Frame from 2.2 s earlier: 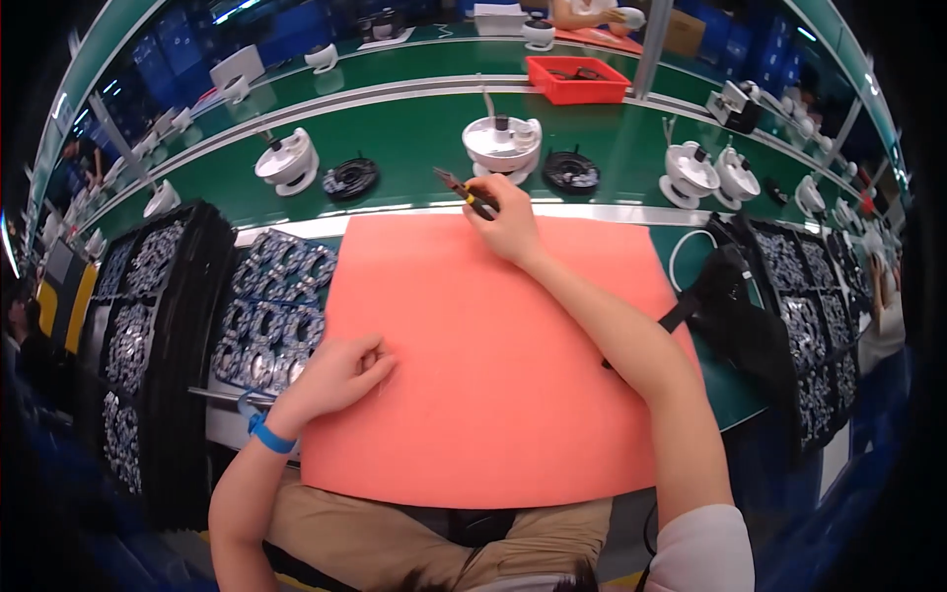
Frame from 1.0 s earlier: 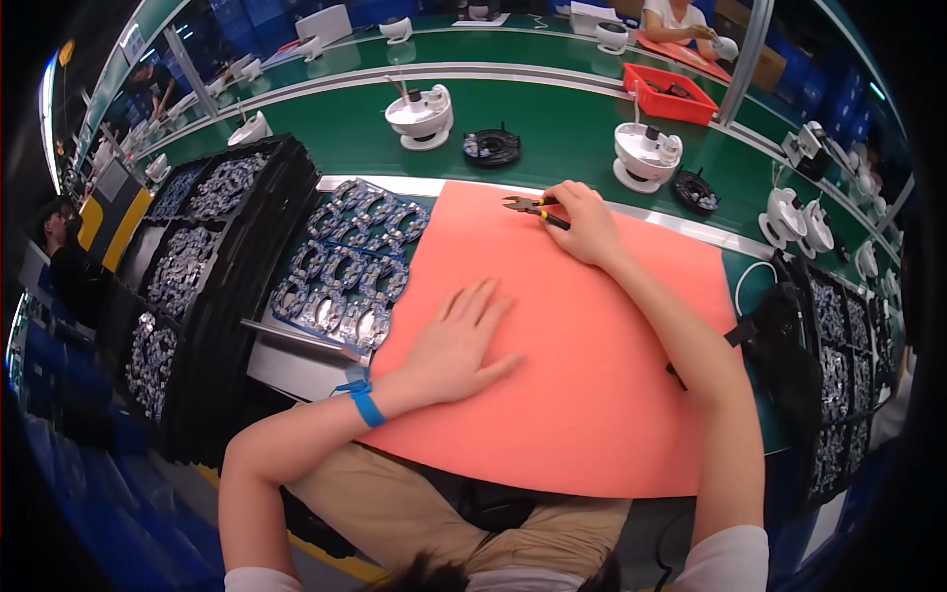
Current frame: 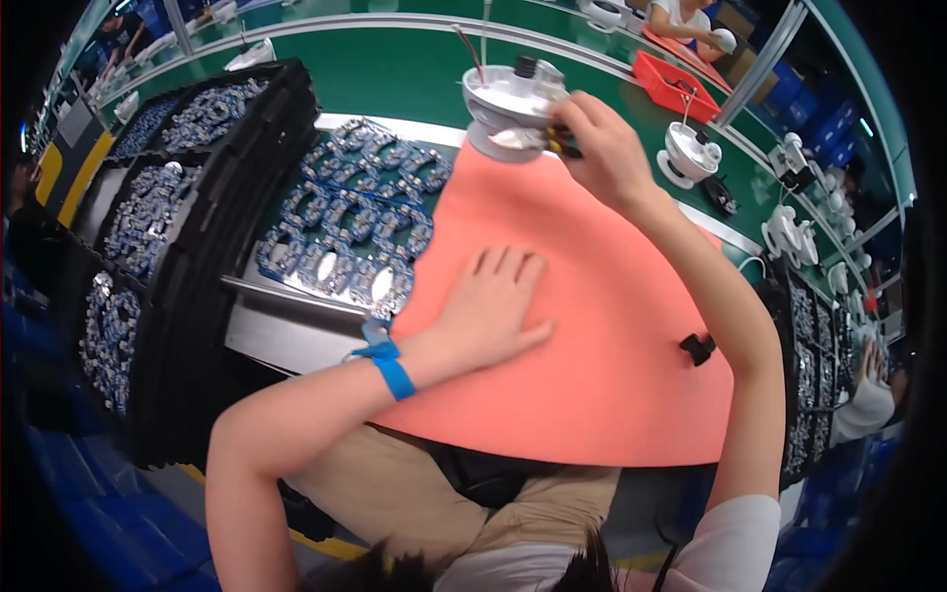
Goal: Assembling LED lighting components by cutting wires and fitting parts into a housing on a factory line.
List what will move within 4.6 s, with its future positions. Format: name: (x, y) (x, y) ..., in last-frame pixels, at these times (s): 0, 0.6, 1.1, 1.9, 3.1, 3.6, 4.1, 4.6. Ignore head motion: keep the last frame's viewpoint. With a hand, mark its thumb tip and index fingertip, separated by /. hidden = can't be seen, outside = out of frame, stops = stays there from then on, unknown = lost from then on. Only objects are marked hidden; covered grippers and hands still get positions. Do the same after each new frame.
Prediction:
black and yellow wire cutters: (545, 139) (696, 309) (616, 234) (668, 206) (601, 114) (568, 213) stops
white camera housing with wires: (512, 107) (624, 307) (603, 306) (597, 292) (574, 108) (771, 194) stops
left hand: (548, 320)/(541, 261) (553, 278)/(544, 252) (556, 248)/(532, 257) (541, 210)/(522, 239) (510, 290)/(483, 289) (509, 294)/(482, 288) (502, 288)/(485, 288) (493, 286)/(481, 292)
right hand: (567, 143)/(564, 121) (689, 287)/(700, 273) (634, 222)/(632, 207) (667, 207)/(675, 195) (601, 129)/(608, 119) (552, 206)/(567, 163) (478, 220)/(482, 193) (425, 224)/(429, 202)

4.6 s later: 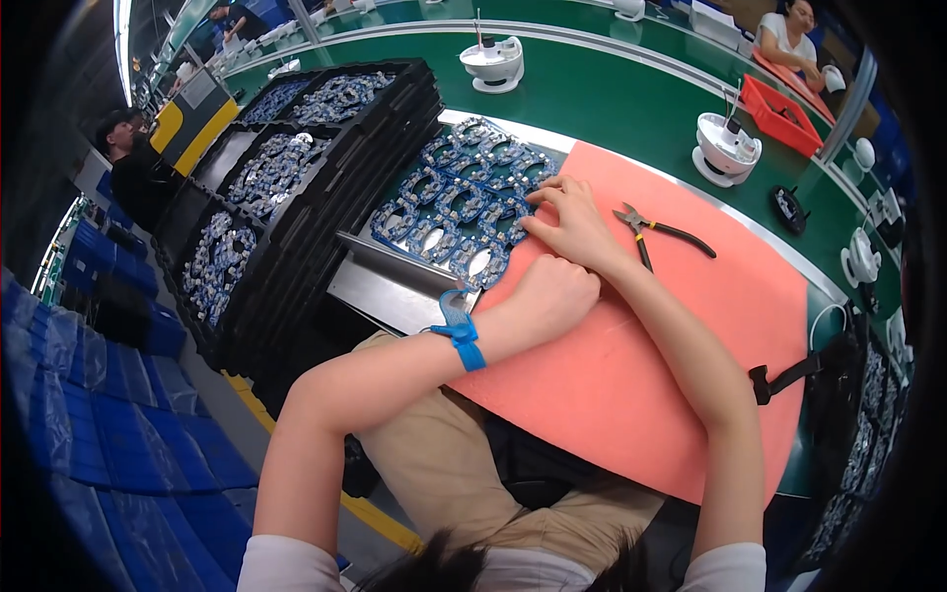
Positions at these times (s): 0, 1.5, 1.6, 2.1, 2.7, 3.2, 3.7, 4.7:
blue six-ring circuit board panel: (487, 158) (486, 148) (491, 146) (518, 127) (537, 139) (456, 159) (533, 196) (575, 259)
left hand: (581, 292)/(569, 296) (585, 282)/(569, 277) (583, 282)/(570, 275) (585, 255)/(565, 242) (538, 201)/(516, 192) (504, 182)/(500, 152) (563, 230)/(563, 199) (546, 285)/(571, 254)
right hand: (527, 223)/(534, 203) (511, 168)/(541, 149) (515, 162)/(541, 145) (557, 142)/(557, 126) (578, 136)/(576, 131) (568, 149)/(572, 146) (641, 299)/(656, 242) (627, 252)/(623, 242)

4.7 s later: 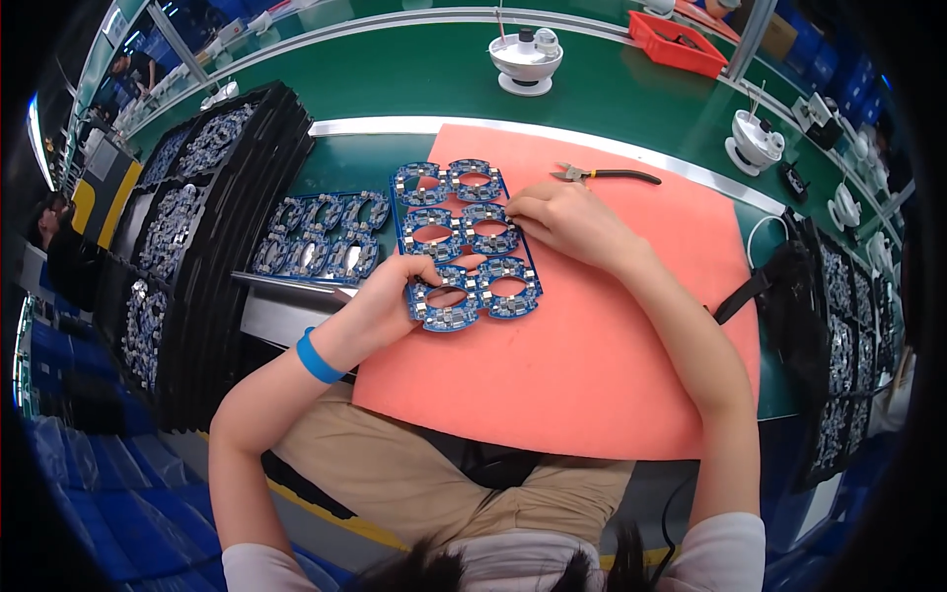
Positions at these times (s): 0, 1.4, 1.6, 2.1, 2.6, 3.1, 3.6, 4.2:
right hand: (521, 221)/(515, 212) (485, 230)/(477, 216) (485, 229)/(481, 218) (484, 238)/(482, 228) (506, 241)/(501, 231) (528, 235)/(524, 226) (538, 245)/(528, 232) (510, 261)/(514, 246)

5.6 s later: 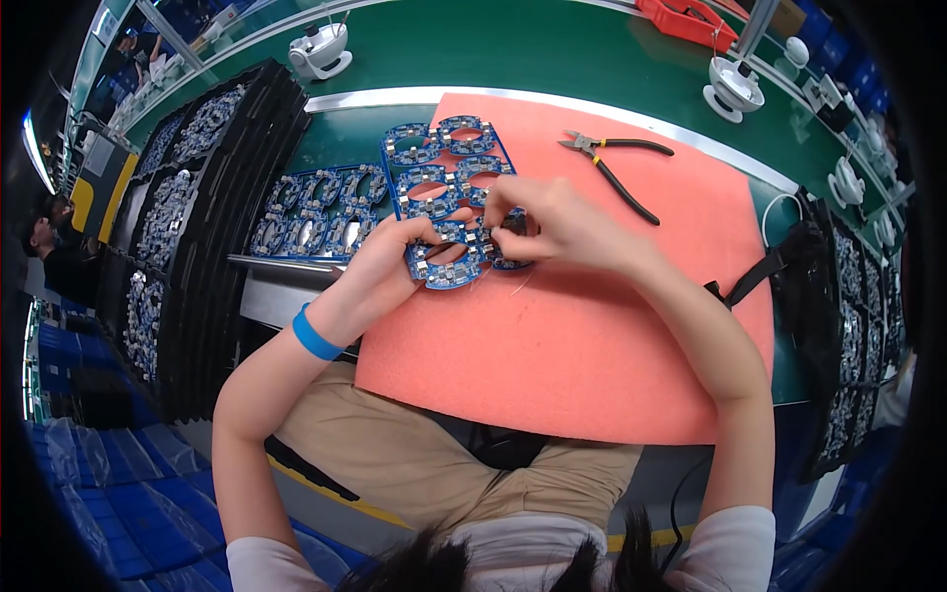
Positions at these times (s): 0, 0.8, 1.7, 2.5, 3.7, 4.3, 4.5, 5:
white camera housing with wires: (732, 89) (732, 89) (732, 89) (732, 89) (732, 89) (816, 144) (821, 148) (812, 141)
blue six-ring circuit board panel: (456, 200) (460, 199) (463, 198) (460, 198) (416, 175) (309, 191) (294, 197) (300, 199)
left hand: (434, 237)/(456, 201) (435, 235)/(453, 197) (435, 235)/(454, 193) (433, 232)/(451, 199) (380, 204)/(402, 176) (269, 188)/(284, 172) (253, 204)/(254, 189) (250, 205)/(248, 191)
right hand: (501, 244)/(501, 224) (546, 239)/(539, 221) (510, 211)/(489, 189) (536, 199)/(522, 199) (565, 157)/(551, 152) (809, 166)/(820, 158) (810, 162)/(816, 150) (820, 141)/(823, 134)

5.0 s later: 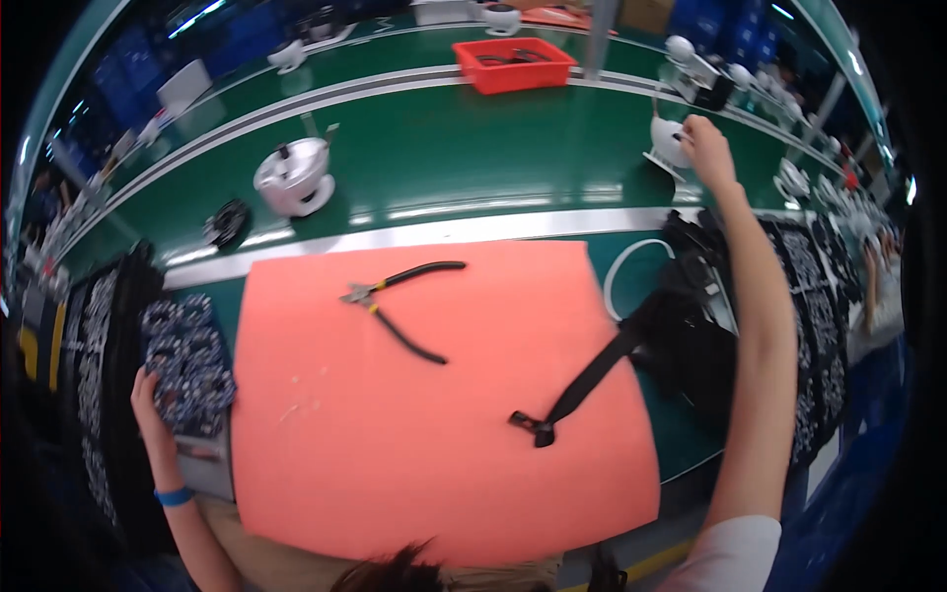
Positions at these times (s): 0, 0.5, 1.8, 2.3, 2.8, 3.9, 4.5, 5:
black and yellow wire cutters: (380, 296) (380, 296) (409, 298) (414, 313) (330, 497) (349, 516) (304, 213) (488, 135)
white camera housing with wires: (673, 145) (261, 428) (242, 508) (194, 533) (196, 522) (256, 477) (163, 277) (163, 295)
white camera housing with wires: (294, 178) (294, 178) (294, 178) (294, 178) (294, 178) (294, 178) (294, 178) (514, 137)
left hand: (148, 376)/(146, 362) (160, 386)/(141, 367) (333, 509)/(339, 500) (287, 481)/(278, 481) (269, 463)/(259, 465) (221, 449)/(213, 453) (340, 473)/(333, 469) (303, 456)/(295, 453)
right hand: (686, 138)/(687, 128) (426, 366)/(395, 363) (455, 295)/(460, 283) (461, 328)/(460, 294) (410, 490)/(369, 455) (385, 482)/(363, 475) (323, 209)/(314, 197) (509, 157)/(513, 122)

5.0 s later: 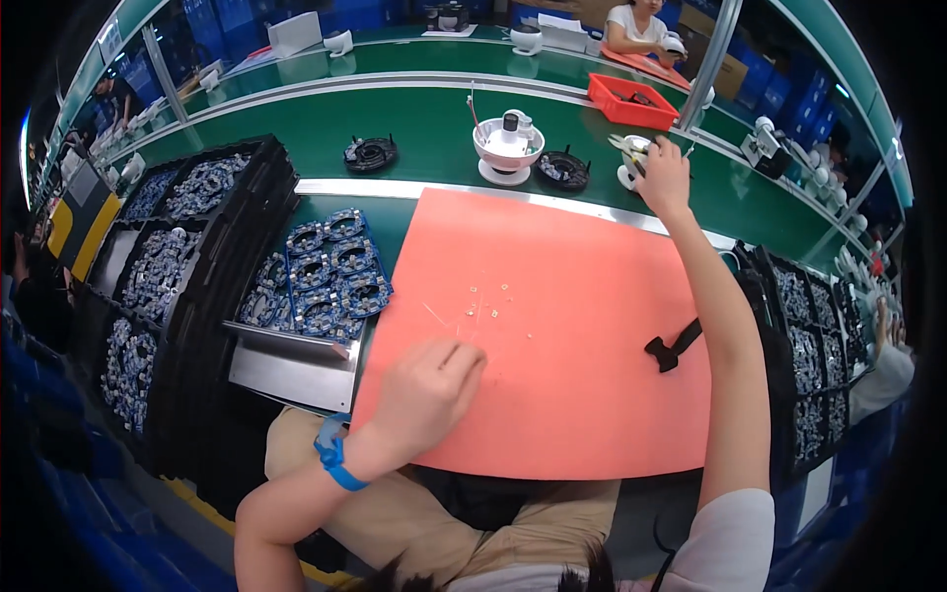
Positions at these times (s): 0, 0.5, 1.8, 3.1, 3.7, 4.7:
black and yellow wire cutters: (636, 154) (656, 201) (640, 270) (655, 379) (670, 334) (650, 290)
white camera housing with wires: (639, 161) (623, 174) (597, 242) (587, 306) (572, 304) (580, 305)
left hand: (478, 367)/(473, 362) (462, 358)/(458, 343) (514, 509)/(563, 467) (543, 250)/(550, 239) (584, 254)/(582, 251) (592, 233)/(584, 233)
right hand: (642, 175)/(651, 150) (664, 205)/(652, 192) (627, 283)/(624, 254) (655, 398)/(673, 346) (668, 362)/(688, 330) (660, 316)/(685, 291)

